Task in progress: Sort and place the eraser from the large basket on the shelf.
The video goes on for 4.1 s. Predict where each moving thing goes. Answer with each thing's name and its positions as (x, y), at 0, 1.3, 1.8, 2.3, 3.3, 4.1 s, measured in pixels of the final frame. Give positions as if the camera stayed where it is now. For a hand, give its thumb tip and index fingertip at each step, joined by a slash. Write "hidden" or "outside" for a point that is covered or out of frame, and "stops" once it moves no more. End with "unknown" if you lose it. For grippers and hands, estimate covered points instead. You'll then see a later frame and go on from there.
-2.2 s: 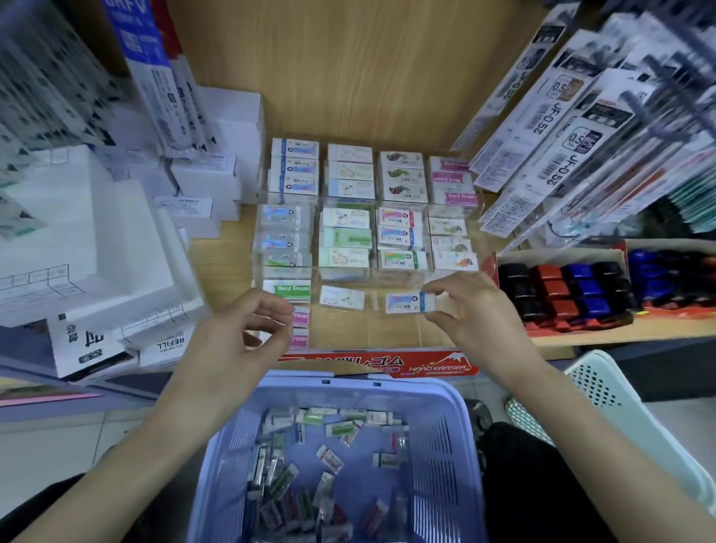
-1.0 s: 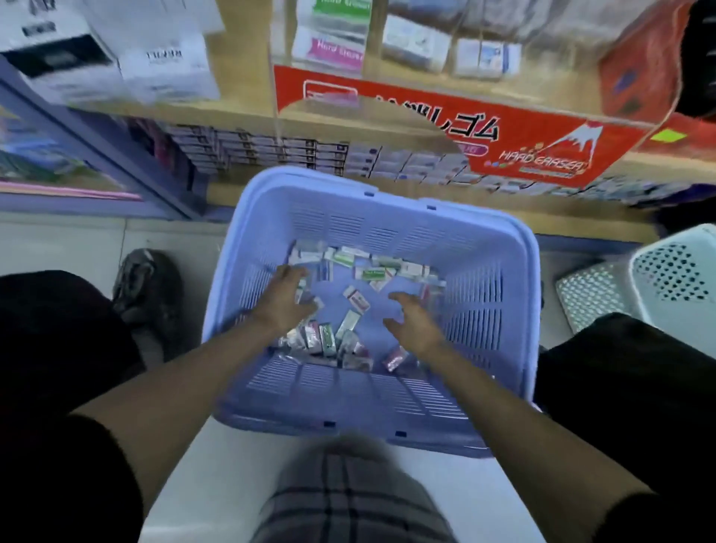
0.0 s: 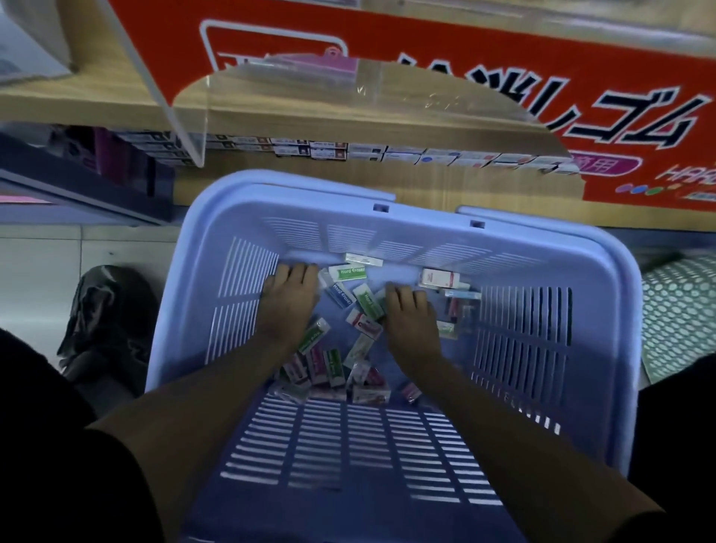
green Hard Eraser: hidden (404, 375) (372, 321) outside outside outside
translucent wrapped eraser: hidden (301, 356) (7, 333) hidden hidden hidden
left hand: (304, 317)/(304, 287) (387, 393)/(367, 355) (320, 388)/(252, 325) unknown
right hand: (391, 330)/(394, 295) (405, 412)/(438, 334) unknown

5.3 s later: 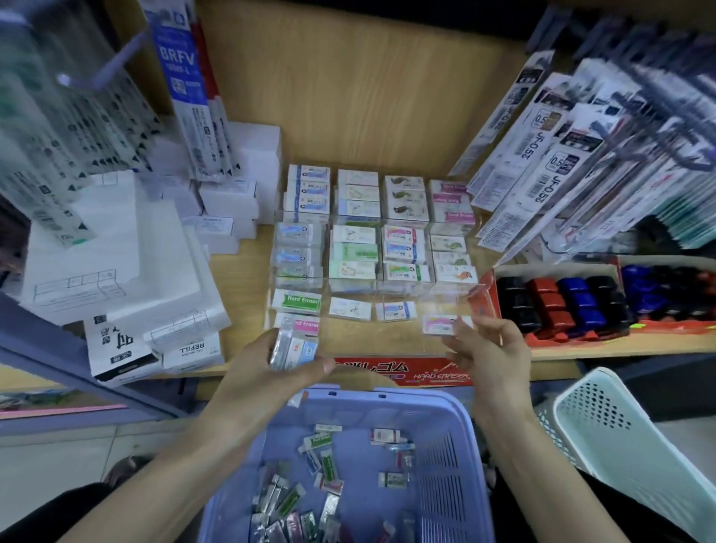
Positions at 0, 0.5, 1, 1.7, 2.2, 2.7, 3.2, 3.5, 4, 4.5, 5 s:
white eraser with pink label: (445, 325) (399, 302) (392, 310) (391, 309) (397, 324) stops
white eraser with blue label: (300, 354) (309, 349) (296, 346) (303, 345) (325, 368) (339, 331) (340, 352) (354, 368) (418, 342) (398, 331) (398, 344)
translucent wrapped eraser: (281, 348) (289, 340) (275, 339) (279, 346) (304, 370) (282, 344) (282, 347) (304, 355) (301, 349) (291, 347) (289, 347)
left hand: (333, 360)/(325, 341) (346, 349)/(319, 338) (335, 351)/(318, 333) (343, 358)/(326, 336) (348, 390)/(343, 364) (313, 350)/(334, 335) (316, 357)/(329, 346) (338, 364)/(336, 366) (335, 352)/(338, 364) (325, 351)/(331, 347) (325, 351)/(329, 350)
right hand: (455, 319)/(471, 319) (404, 292)/(414, 290) (421, 327)/(406, 301) (404, 326)/(408, 320) (325, 370)/(327, 360) (360, 352)/(367, 324) (349, 375)/(349, 345) (343, 396)/(337, 331) (421, 309)/(442, 322) (415, 323)/(410, 313) (424, 327)/(415, 326)

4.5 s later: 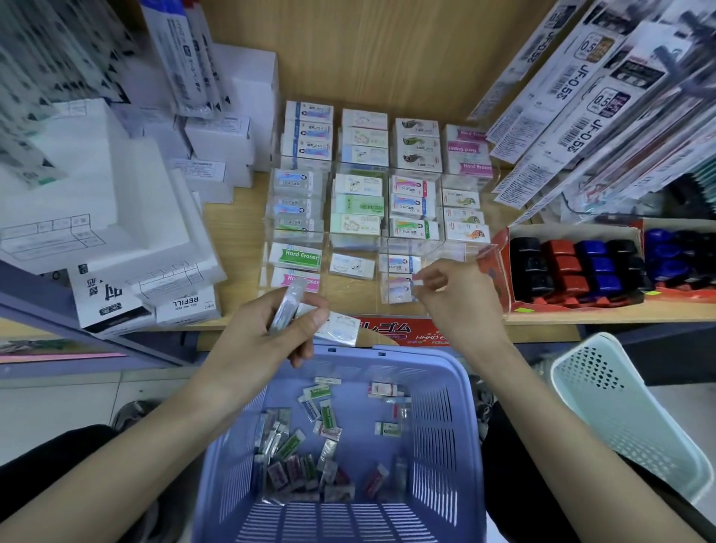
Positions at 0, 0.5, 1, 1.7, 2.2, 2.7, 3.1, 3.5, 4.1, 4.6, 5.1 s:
white eraser with blue label: (402, 291) (401, 304) hidden hidden hidden hidden hidden hidden hidden (404, 306) (404, 306)
white eraser with pale blue edge: (332, 326) (334, 326) (342, 315) (336, 327) (354, 283) (349, 288) (346, 280) (353, 279) stops
translucent wrapped eraser: (289, 306) (286, 305) (292, 301) (297, 304) (266, 288) (242, 287) (227, 291) (290, 345) (339, 311) (473, 190) (301, 197)
left hand: (325, 311)/(331, 307) (325, 311)/(329, 309) (325, 313)/(341, 303) (328, 313)/(341, 324) (294, 282)/(313, 291) (274, 279)/(298, 291) (260, 282)/(283, 295) (300, 382)/(312, 343) (319, 306)/(333, 301) (349, 276)/(355, 286) (283, 296)/(295, 295)
right hand: (420, 283)/(415, 273) (430, 288)/(420, 286) (353, 337)/(341, 297) (337, 340)/(326, 286) (351, 280)/(372, 271) (374, 280)/(358, 266) (364, 293)/(352, 303) (313, 357)/(295, 318) (349, 324)/(347, 284) (478, 200)/(485, 175) (299, 204)/(302, 192)

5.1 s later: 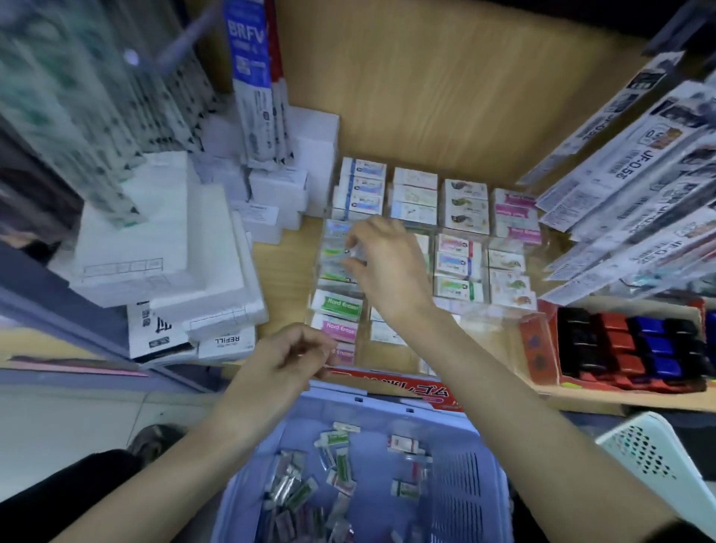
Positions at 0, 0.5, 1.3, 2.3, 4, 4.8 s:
white erasers with green labels: hidden hidden hidden (360, 481) (428, 466) (456, 325)
white eraser with pale blue edge: hidden hidden hidden (332, 495) (391, 435) (368, 373)
left hand: (323, 348)/(336, 349) (322, 487)/(326, 483) (298, 510)/(284, 487) (342, 493)/(350, 480) (447, 451)/(432, 442) (416, 397)/(403, 361)
right hand: (346, 255)/(350, 243) (375, 457)/(372, 449) (375, 513)/(372, 507) (353, 498)/(354, 473) (431, 462)/(417, 406) (462, 350)/(469, 319)

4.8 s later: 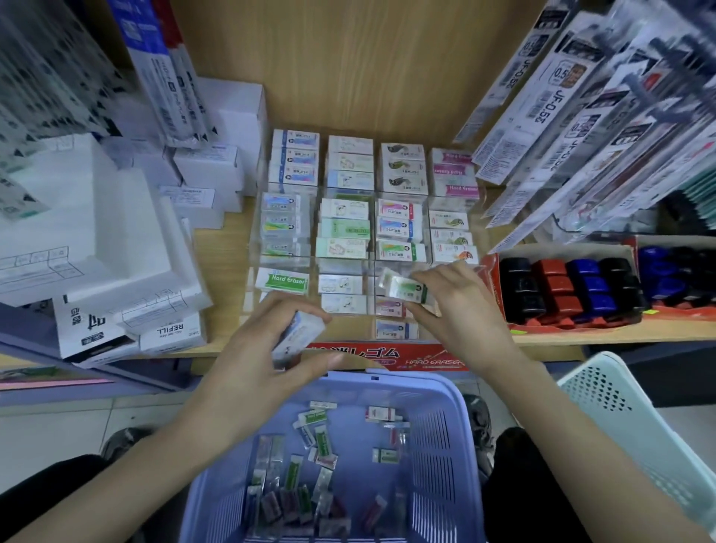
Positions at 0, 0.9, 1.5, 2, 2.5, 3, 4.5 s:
white eraser with pale blue edge: (296, 337) (290, 355) (320, 350) (334, 319) (310, 346) (351, 314) hidden
left hand: (343, 354)/(335, 322) (337, 378)/(329, 343) (321, 374)/(333, 327) (315, 347)/(311, 324) (291, 344)/(312, 333) (273, 319)/(287, 319) (310, 421)/(302, 410)
right hand: (412, 311)/(416, 280) (401, 331)/(416, 315) (371, 321)/(361, 304) (340, 339)/(359, 343) (325, 356)/(325, 346) (356, 323)/(356, 299) (332, 438)/(344, 431)

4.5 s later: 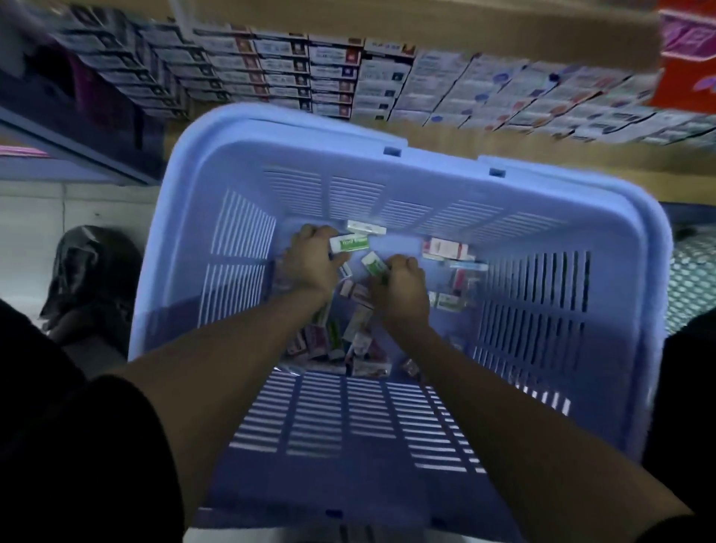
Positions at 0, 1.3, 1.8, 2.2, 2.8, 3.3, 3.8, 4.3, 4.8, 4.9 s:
blue Hard Eraser: hidden (334, 258) (350, 265) (391, 304) hidden hidden outside hidden hidden hidden
green Hard Eraser: (350, 243) (282, 278) (289, 281) (269, 239) hidden hidden hidden hidden hidden hidden
green Hard Eraser: (376, 266) (276, 313) (283, 317) (320, 361) hidden hidden hidden hidden hidden hidden
white eraser with small picture: (366, 227) (346, 240) (364, 264) hidden hidden hidden hidden hidden hidden hidden
left hand: (346, 249)/(333, 234) (273, 285)/(279, 282) (278, 289)/(283, 285) (326, 300)/(339, 297) unknown
right hand: (375, 273)/(390, 267) (321, 261)/(361, 230) (337, 274)/(368, 256) (338, 356)/(402, 267) unknown

